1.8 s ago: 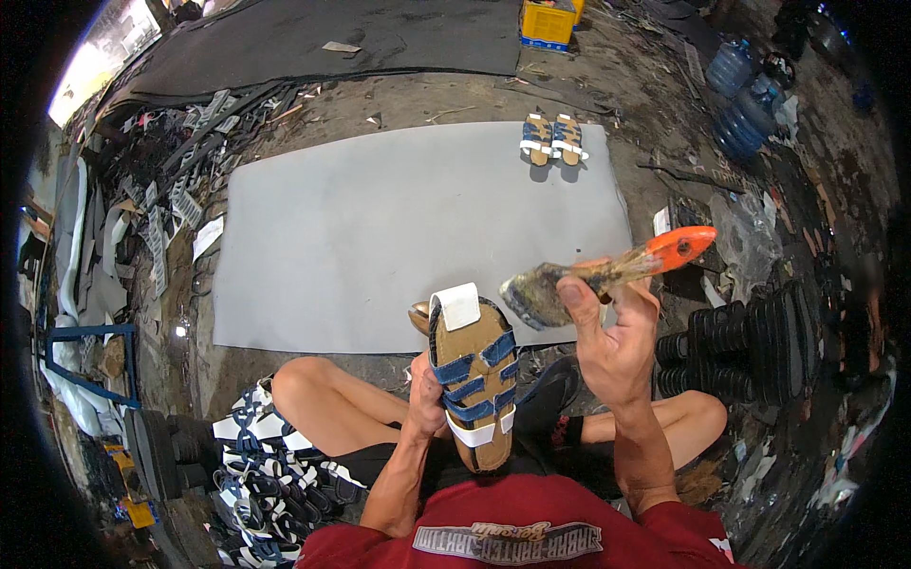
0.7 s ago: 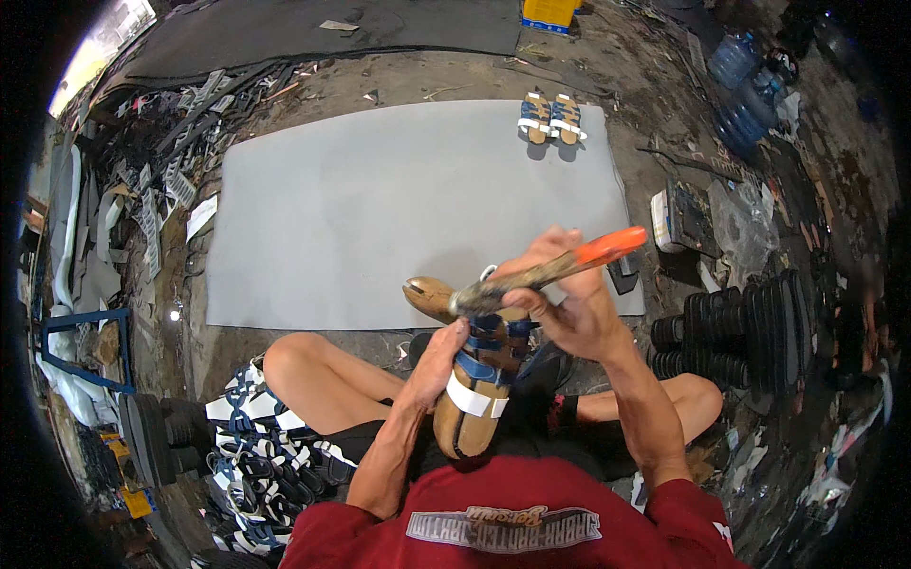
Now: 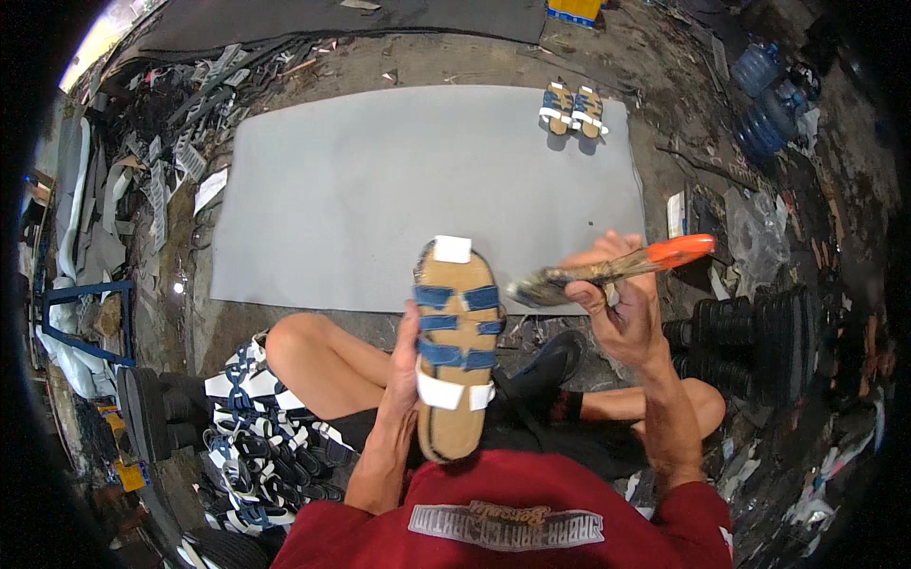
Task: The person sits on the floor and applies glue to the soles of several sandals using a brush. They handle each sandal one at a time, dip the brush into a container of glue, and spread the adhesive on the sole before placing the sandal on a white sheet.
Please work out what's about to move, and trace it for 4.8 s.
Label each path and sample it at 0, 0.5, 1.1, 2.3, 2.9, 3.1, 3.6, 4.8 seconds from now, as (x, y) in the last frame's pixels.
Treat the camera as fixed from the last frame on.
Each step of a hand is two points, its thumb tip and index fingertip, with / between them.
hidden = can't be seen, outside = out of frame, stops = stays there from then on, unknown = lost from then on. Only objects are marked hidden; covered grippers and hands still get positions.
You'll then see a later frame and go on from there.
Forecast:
blue and white strapped sandal: (457, 349) (475, 348) (436, 336) (426, 334) (409, 325) (439, 313) (496, 288) (466, 316)
orange-handled glue brush: (612, 270) (519, 286) (563, 279) (634, 230) (626, 264) (646, 278) (583, 288) (577, 276)
wooden shoe last: (455, 413) (453, 413) hidden hidden hidden (441, 389) (476, 382) hidden
left hand: (405, 303)/(456, 296) (437, 302)/(469, 303) (395, 291)/(442, 288) (372, 315)/(410, 298) (377, 320)/(414, 306) (401, 306)/(436, 301) (462, 297)/(492, 282) (423, 311)/(465, 298)
right hand: (554, 296)/(563, 283) (478, 308)/(484, 286) (517, 311)/(521, 295) (618, 229)/(615, 247) (613, 262)/(619, 280) (632, 272)/(636, 291) (552, 305)/(552, 296) (519, 307)/(529, 298)

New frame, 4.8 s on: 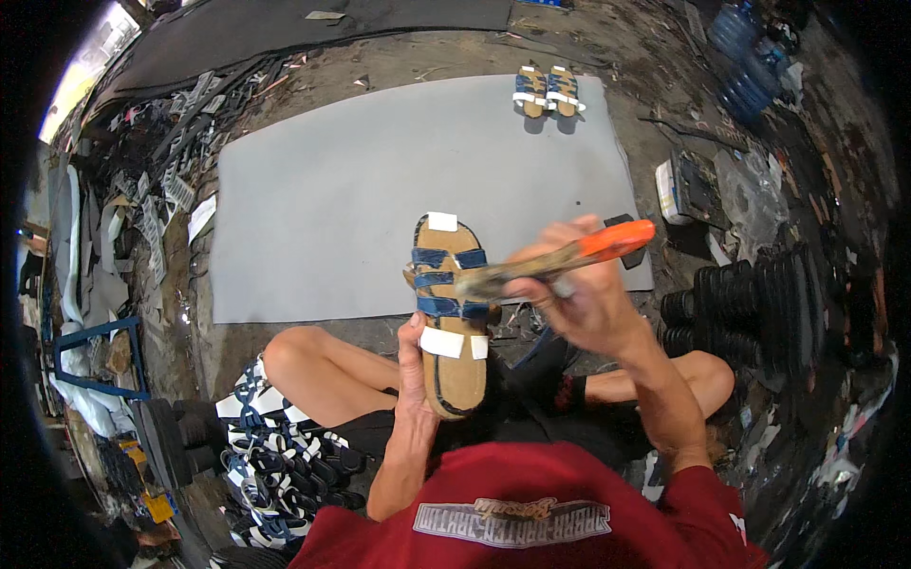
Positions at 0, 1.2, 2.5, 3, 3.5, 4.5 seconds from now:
blue and white strapped sandal: (451, 313) (404, 314) (389, 293) (368, 294) (359, 276) (431, 265)
orange-handled glue brush: (555, 262) (522, 302) (516, 307) (513, 327) (544, 311) (626, 275)
wooden shoe last: hidden hidden (413, 374) (404, 365) (379, 347) (445, 335)
left hand: (406, 312)/(450, 295) (365, 318)/(414, 296) (369, 298)/(400, 276) (339, 294)/(373, 272) (328, 293)/(358, 267) (398, 278)/(425, 264)
right hand: (498, 300)/(508, 289) (484, 332)/(491, 315) (447, 352)/(435, 326) (475, 353)/(481, 340) (533, 317)/(530, 318) (590, 270)/(605, 258)

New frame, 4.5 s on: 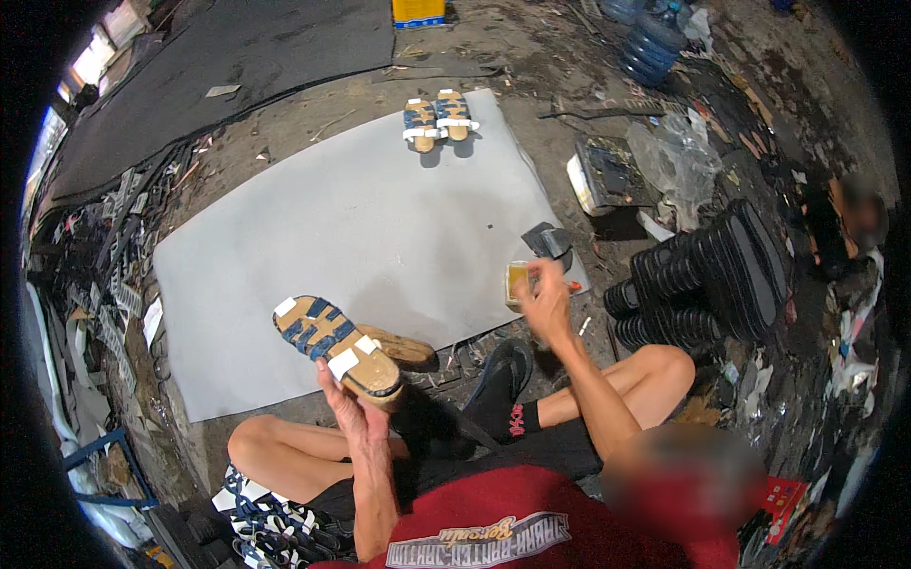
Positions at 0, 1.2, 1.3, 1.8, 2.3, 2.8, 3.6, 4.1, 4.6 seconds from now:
blue and white strapped sandal: (337, 347) (379, 141) (392, 135) (384, 136) stops
wooden shoe last: (377, 403) (459, 334) (455, 338) (458, 333) (459, 299) (438, 353) (446, 357) (314, 466) (337, 478)
blue and white strapped sandal: hidden hidden hidden hidden hidden (289, 551) (281, 549) (194, 453) (259, 440)
left hand: (317, 363)/(341, 340) (363, 145)/(365, 142) (371, 140)/(373, 137) (333, 169)/(338, 167) (318, 432)/(305, 424) (361, 519)/(368, 514) (271, 556)/(278, 554) (250, 492)/(245, 484) (261, 496)/(240, 436)
right hand: (511, 295)/(525, 276) (492, 337)/(491, 334) (493, 338)/(492, 339) (499, 332)/(489, 335) (492, 292)/(435, 298) (434, 338)/(426, 337) (439, 350)/(438, 338) (359, 486)/(317, 444) (340, 491)/(314, 440)

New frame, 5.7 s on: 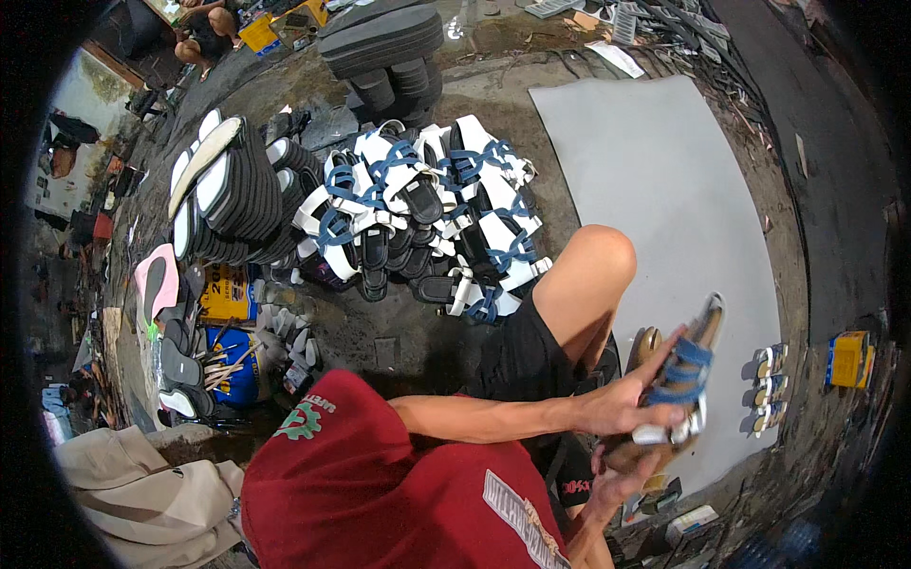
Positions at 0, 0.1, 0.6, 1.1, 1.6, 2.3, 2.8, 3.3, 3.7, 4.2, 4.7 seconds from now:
orange-handled glue brush: (656, 499) (656, 499) (656, 499) (656, 499) (647, 504) (653, 515) (653, 511) (674, 519) (680, 499) (677, 512) (733, 532)
wooden shoe last: (648, 444) (672, 441) (573, 472) hidden hidden hidden (608, 477) (607, 485) (587, 454) (601, 435) (607, 457)
blue and white strapped sandal: (683, 381) (707, 405) (629, 412) (559, 433) (552, 412) (565, 415) (639, 458) (635, 457) (612, 418) (628, 395) (624, 428)
left hand: (677, 415)/(685, 335) (683, 391)/(706, 332) (663, 369)/(667, 390) (610, 419)/(605, 431) (600, 387)/(600, 403) (624, 391)/(615, 421) (678, 441)/(668, 464) (673, 438)/(665, 463) (660, 392)/(649, 425) (666, 384)/(664, 410) (674, 402)/(664, 426)
right hand: (658, 456)/(652, 421) (667, 470)/(646, 429) (624, 460)/(599, 448) (635, 503)/(622, 496) (641, 497)/(633, 490) (645, 503)/(641, 495) (647, 497)/(635, 487) (657, 507)/(649, 498) (656, 480)/(651, 488) (654, 494)/(641, 501) (701, 523)/(693, 506)

